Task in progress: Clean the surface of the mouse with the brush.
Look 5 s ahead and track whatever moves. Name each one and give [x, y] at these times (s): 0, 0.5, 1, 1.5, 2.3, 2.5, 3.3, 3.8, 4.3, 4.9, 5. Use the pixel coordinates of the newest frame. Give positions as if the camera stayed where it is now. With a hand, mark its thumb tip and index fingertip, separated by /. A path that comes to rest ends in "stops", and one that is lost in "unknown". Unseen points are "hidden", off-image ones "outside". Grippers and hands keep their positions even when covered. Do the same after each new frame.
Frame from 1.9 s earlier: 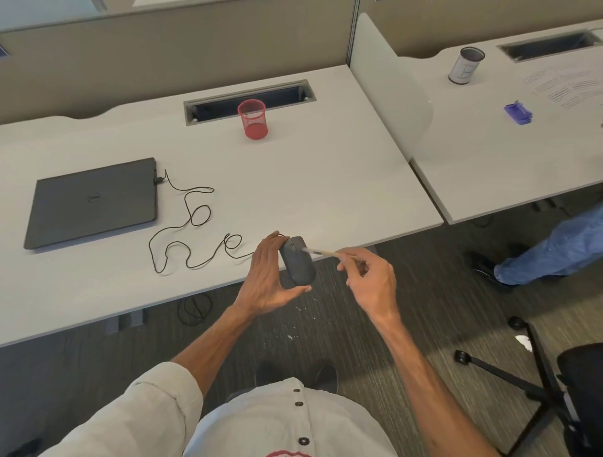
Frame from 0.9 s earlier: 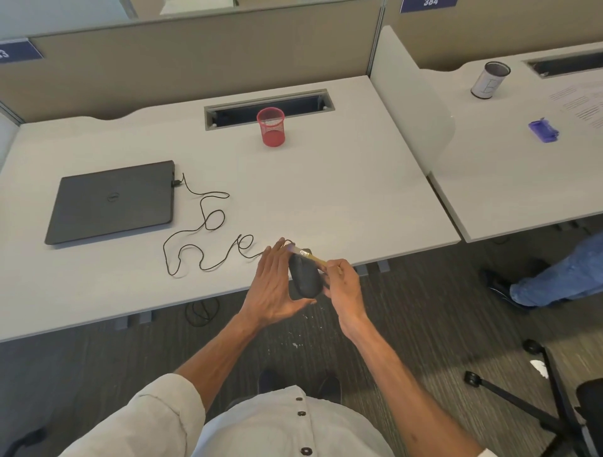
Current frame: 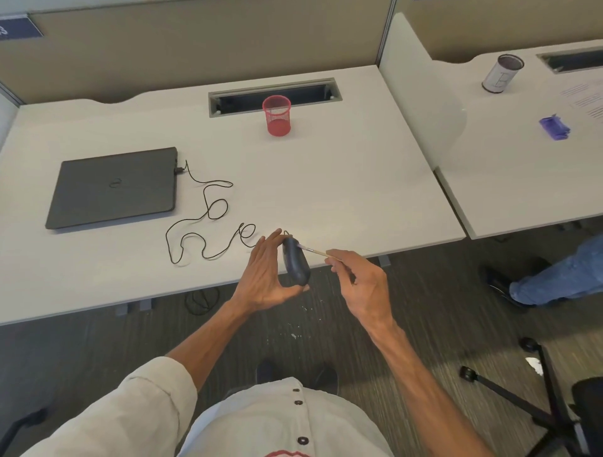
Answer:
black wired mouse: [296, 261] [293, 259] [292, 257] [293, 258] [294, 258] [292, 256] [293, 247] [290, 242] [277, 236] [262, 235] [262, 236]
small wooden-handled brush: [319, 253] [325, 278] [320, 277] [318, 249] [316, 253] [329, 278] [323, 261] [322, 255] [314, 246] [299, 250] [295, 254]
left hand: [311, 287]/[286, 234] [307, 285]/[282, 231] [307, 284]/[279, 230] [307, 284]/[279, 232] [309, 285]/[278, 232] [309, 283]/[277, 231] [315, 271]/[282, 231] [312, 262]/[278, 227] [291, 243]/[287, 235] [269, 234]/[278, 233] [265, 235]/[279, 233]
right hand: [335, 263]/[335, 251] [336, 277]/[334, 275] [329, 276]/[326, 274] [327, 250]/[325, 247] [322, 252]/[320, 252] [334, 267]/[335, 274] [343, 263]/[338, 263] [343, 260]/[337, 259] [338, 254]/[331, 252] [315, 252]/[310, 249] [311, 255]/[306, 253]

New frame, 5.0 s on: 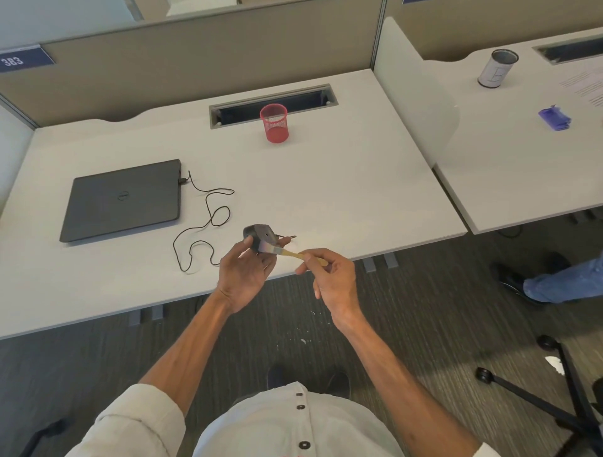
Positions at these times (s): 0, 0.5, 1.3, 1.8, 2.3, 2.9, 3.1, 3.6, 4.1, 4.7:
black wired mouse: [260, 238] [256, 237] [269, 234] [277, 237] [280, 242] [282, 242] [281, 242] [280, 240] [282, 242] [287, 242]
small wooden-handled brush: [293, 254] [289, 252] [313, 239] [312, 241] [313, 242] [311, 237] [303, 229] [293, 233] [295, 234] [300, 233]
left hand: [262, 237]/[277, 235] [256, 233]/[273, 233] [286, 250]/[264, 224] [295, 260]/[267, 221] [294, 267]/[271, 224] [292, 266]/[277, 221] [292, 265]/[276, 221] [293, 265]/[276, 220] [296, 270]/[276, 214] [301, 274]/[286, 214]
right hand: [309, 255]/[303, 253] [302, 253]/[298, 250] [323, 237]/[318, 238] [320, 239]/[318, 241] [320, 246]/[319, 243] [319, 237]/[316, 238] [314, 231]/[310, 233] [304, 238]/[301, 240] [305, 240]/[302, 243] [309, 243]/[303, 246]

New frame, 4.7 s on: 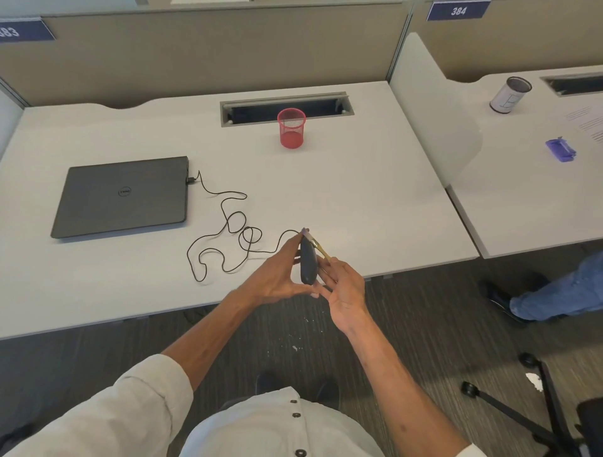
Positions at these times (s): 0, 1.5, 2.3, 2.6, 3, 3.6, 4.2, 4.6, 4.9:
small wooden-handled brush: [320, 249] [337, 260] [325, 258] [332, 280] [340, 261] [339, 273] [341, 272] [346, 272] [358, 252]
left hand: [325, 294]/[309, 229] [331, 288]/[313, 235] [326, 289]/[306, 235] [323, 287]/[303, 235] [323, 283]/[301, 230] [324, 280]/[299, 232] [324, 278]/[299, 230] stops
right hand: [330, 260]/[322, 263] [342, 266]/[346, 265] [334, 259]/[335, 262] [340, 276]/[341, 282] [344, 260]/[344, 262] [349, 267]/[346, 272] [353, 267]/[349, 271] [355, 267]/[351, 270] [370, 255]/[364, 259]

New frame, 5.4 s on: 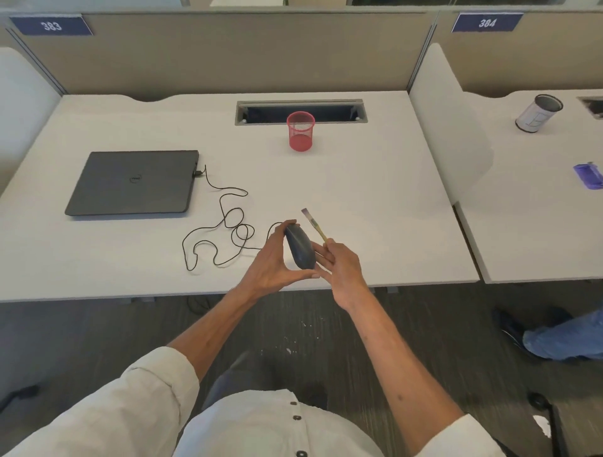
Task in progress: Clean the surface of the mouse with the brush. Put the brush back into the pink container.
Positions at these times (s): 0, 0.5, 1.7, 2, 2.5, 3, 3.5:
black wired mouse: [301, 247] [295, 224] [282, 211] stops
small wooden-handled brush: [318, 229] [307, 210] [291, 198] [294, 196] [312, 179] [313, 115] [304, 119]
left hand: [321, 273]/[296, 223] [306, 246]/[291, 206] [285, 227]/[275, 192] [284, 225]/[273, 188] [270, 181]/[266, 169] [275, 168]/[269, 154] [273, 172]/[268, 155]
right hand: [329, 243]/[322, 249] [313, 220]/[311, 222] [300, 208]/[296, 210] [302, 210]/[299, 209] [312, 188]/[311, 188] [310, 123]/[313, 125] [303, 123]/[309, 121]

